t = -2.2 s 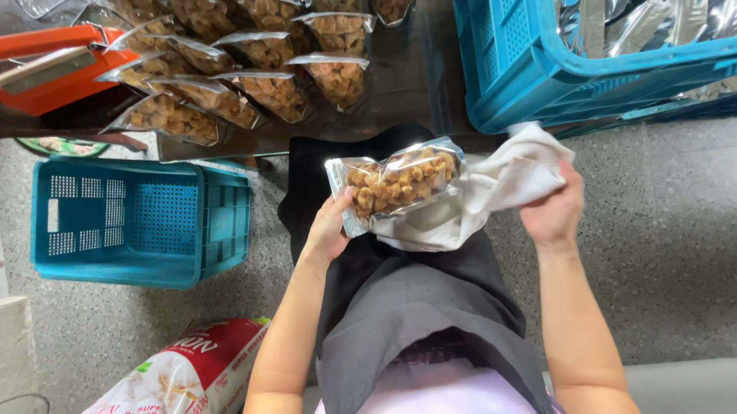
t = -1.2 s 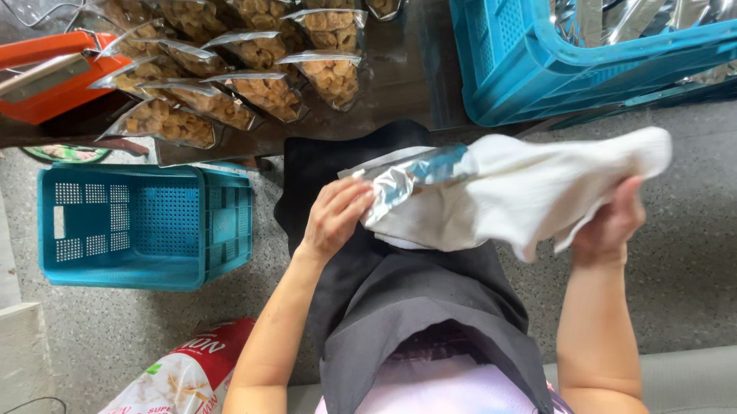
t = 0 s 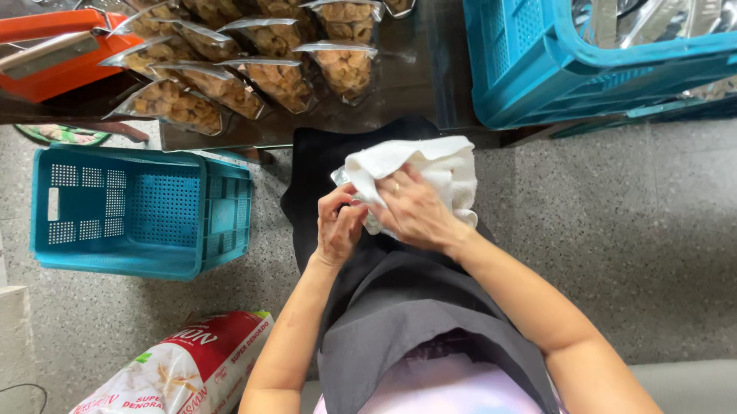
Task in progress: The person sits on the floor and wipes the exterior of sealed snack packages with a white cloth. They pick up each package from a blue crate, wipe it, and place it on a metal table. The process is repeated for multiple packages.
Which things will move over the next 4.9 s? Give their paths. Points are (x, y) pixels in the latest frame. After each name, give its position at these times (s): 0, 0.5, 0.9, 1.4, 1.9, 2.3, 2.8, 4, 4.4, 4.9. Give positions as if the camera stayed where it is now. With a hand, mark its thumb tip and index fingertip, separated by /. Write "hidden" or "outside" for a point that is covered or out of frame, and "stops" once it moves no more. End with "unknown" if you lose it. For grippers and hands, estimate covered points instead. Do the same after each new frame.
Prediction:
white cloth: (424, 175) (498, 177) (438, 168) (437, 178) (445, 172) (466, 184) (452, 189) (444, 199) (488, 193) (488, 188)
clear and silver snack pouch: (359, 195) (395, 180) (377, 188) (378, 179) (383, 191) (387, 193) (398, 195) (396, 198) (399, 195) (401, 194)
left hand: (366, 202)/(362, 207) (367, 197)/(363, 203) (370, 205)/(368, 211) (372, 199)/(368, 203) (366, 211)/(365, 217) (387, 220)/(381, 215) (419, 146)/(416, 134) (407, 144)/(406, 144) (426, 140)/(414, 140) (433, 147)/(427, 142)
right hand: (377, 209)/(371, 186) (533, 178)/(496, 160) (399, 184)/(395, 163) (406, 228)/(400, 208) (415, 170)/(417, 167) (535, 146)/(504, 149) (457, 200)/(455, 199) (427, 166)/(432, 169) (541, 172)/(529, 169) (548, 147)/(538, 135)

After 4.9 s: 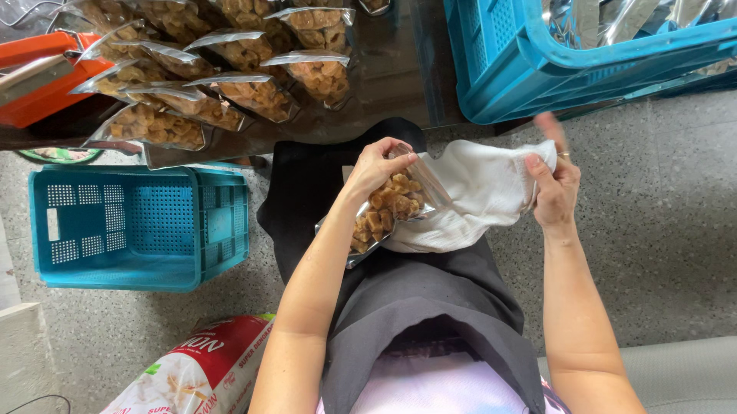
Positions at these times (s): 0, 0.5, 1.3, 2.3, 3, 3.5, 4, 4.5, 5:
white cloth: (474, 195) (437, 223) (445, 208) (428, 192) (440, 190) (440, 190) (440, 190) (440, 190) (406, 204)
clear and silver snack pouch: (386, 207) (388, 210) (388, 213) (366, 169) outside (375, 14) stops
clear and silver snack pouch: hidden hidden hidden hidden hidden outside outside (351, 120) (301, 197)
left hand: (415, 158)/(410, 152) (412, 157)/(409, 143) (400, 151)/(401, 150) (343, 159)/(340, 156) outside outside outside (306, 162)/(344, 133) (269, 241)/(286, 189)
right hand: (527, 155)/(519, 142) (420, 165)/(426, 152) (413, 173)/(412, 169) (441, 208)/(437, 188) unknown

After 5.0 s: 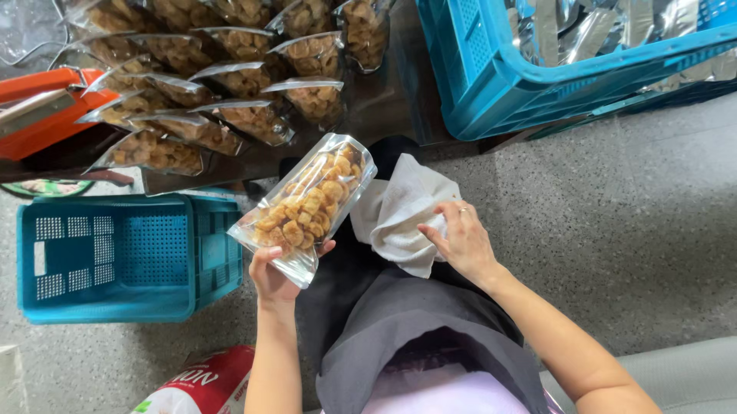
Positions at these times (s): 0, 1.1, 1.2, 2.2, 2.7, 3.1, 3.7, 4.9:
white cloth: (405, 213) (488, 189) (504, 188) (460, 201) (413, 200) (449, 211) (412, 205) (420, 201)
clear and silver snack pouch: (305, 207) (378, 203) (385, 203) (387, 204) (335, 212) (391, 198) (335, 231) (359, 227)
left hand: (276, 251)/(290, 200) (335, 227)/(358, 202) (349, 221)/(364, 203) (339, 218)/(344, 207) (343, 221)/(348, 209) (347, 214)/(349, 214) (353, 260)/(348, 259) (346, 234)/(345, 238)
right hand: (421, 233)/(438, 213) (564, 172)/(565, 182) (603, 167)/(613, 170) (512, 156)/(496, 150) (341, 249)/(345, 196) (509, 159)/(494, 154) (359, 259)/(354, 222) (389, 260)/(390, 230)

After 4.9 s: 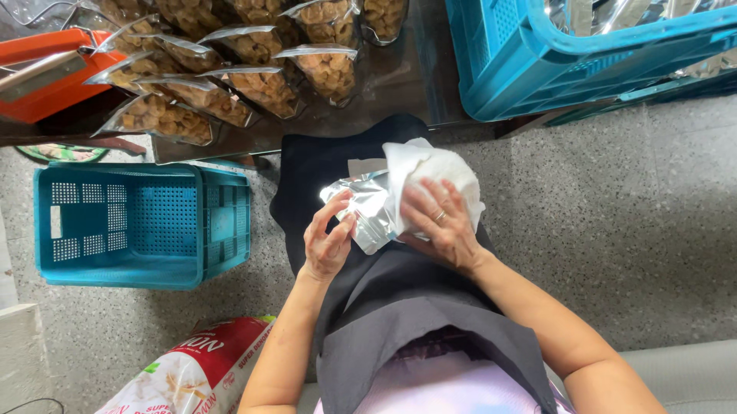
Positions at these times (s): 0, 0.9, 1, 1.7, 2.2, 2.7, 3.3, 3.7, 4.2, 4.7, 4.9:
white cloth: (432, 184) (495, 182) (482, 185) (446, 195) (453, 205) (445, 197) (481, 198) (478, 204) (478, 193) (465, 192) (460, 201)
clear and silver snack pouch: (368, 207) (415, 217) (410, 210) (400, 213) (397, 206) (395, 210) (403, 209) stops
left hand: (354, 213)/(353, 217) (440, 186)/(456, 172) (425, 163)/(436, 138) (411, 160)/(416, 155) (414, 153)/(414, 151) (412, 157)/(412, 152) (452, 165)/(431, 163) (440, 166)/(431, 164) (450, 166)/(435, 165) (439, 164)/(436, 150) (440, 167)/(441, 141)
right hand: (397, 243)/(400, 212) (555, 154)/(516, 146) (536, 155)/(509, 153) (427, 165)/(425, 168) (454, 208)/(452, 212) (439, 185)/(439, 188) (526, 172)/(513, 175) (512, 185)/(513, 197) (520, 179)/(511, 172) (478, 175)/(478, 160) (465, 181)/(456, 176)

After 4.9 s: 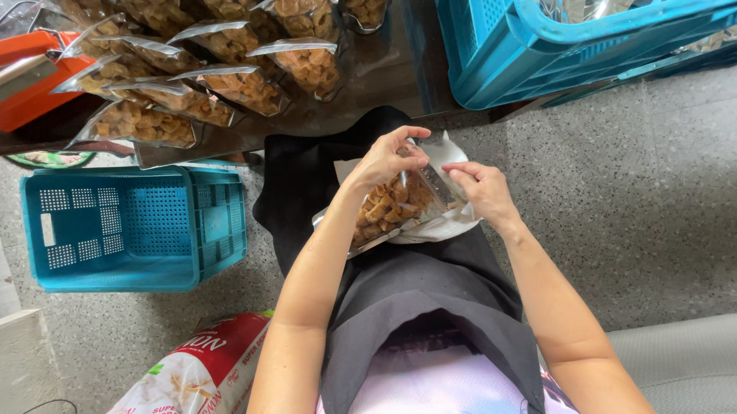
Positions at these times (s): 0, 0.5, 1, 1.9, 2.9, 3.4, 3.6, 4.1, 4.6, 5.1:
white cloth: (449, 195) (449, 207) (447, 213) (446, 213) (447, 214) (450, 214) (449, 214) (442, 215) (445, 216) (450, 204)
right hand: (454, 174)/(445, 169) (440, 174)/(432, 171) (437, 175)/(431, 174) (442, 167)/(434, 172) (444, 169)/(434, 174) (446, 178)/(434, 179) (443, 179)/(433, 177) (437, 182)/(438, 176) (432, 185)/(436, 185) (445, 178)/(458, 150)

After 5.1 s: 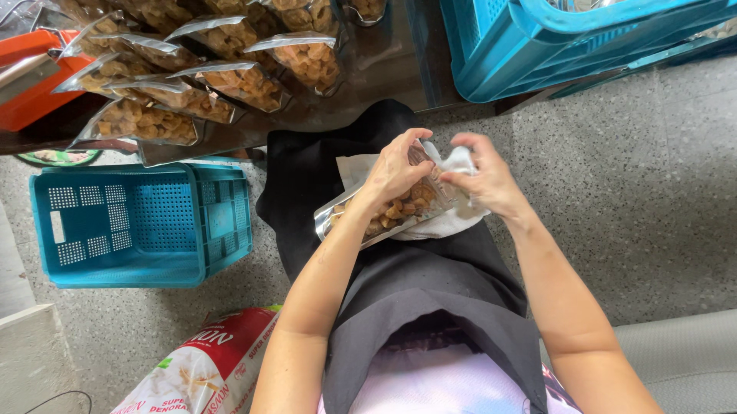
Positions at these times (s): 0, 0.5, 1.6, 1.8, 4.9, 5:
white cloth: (453, 201) (457, 182) (447, 213) (447, 217) (409, 160) (409, 160)
clear and silver snack pouch: (389, 207) (393, 207) (391, 213) (390, 214) outside outside
clear and silver snack pouch: hidden hidden hidden hidden (350, 29) (339, 117)
left hand: (432, 166)/(429, 132) (435, 167)/(427, 125) (403, 154)/(405, 156) (402, 152)/(404, 152) (302, 125)/(291, 55) (292, 166)/(304, 108)
right hand: (447, 175)/(460, 146) (465, 180)/(460, 173) (411, 165)/(411, 158) (409, 162)/(403, 156) (432, 97)/(415, 107) (366, 197)/(367, 195)

